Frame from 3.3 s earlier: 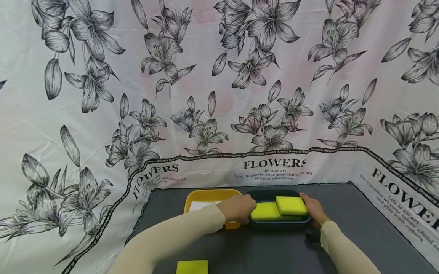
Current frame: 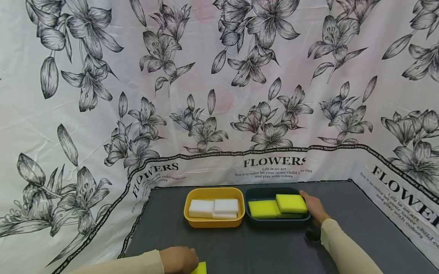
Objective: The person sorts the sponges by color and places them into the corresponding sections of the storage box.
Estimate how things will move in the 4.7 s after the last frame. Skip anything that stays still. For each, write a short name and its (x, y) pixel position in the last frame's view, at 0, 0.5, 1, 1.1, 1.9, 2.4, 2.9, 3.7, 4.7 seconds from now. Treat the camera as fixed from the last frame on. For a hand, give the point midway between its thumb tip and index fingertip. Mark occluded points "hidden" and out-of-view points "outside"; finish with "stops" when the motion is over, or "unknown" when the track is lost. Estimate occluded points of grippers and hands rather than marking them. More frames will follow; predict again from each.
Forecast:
yellow sponge: (198, 269) (200, 268) (215, 243) (220, 236) (248, 207) (260, 203) (266, 204) stops
left hand: (193, 272) (194, 269) (210, 245) (214, 238) (242, 210) (252, 206) (258, 206) (263, 210) (264, 195)

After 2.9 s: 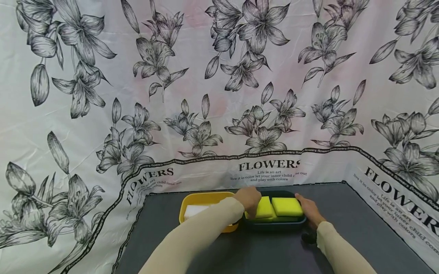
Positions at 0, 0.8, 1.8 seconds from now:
left hand: (254, 210) (259, 213) (259, 198)

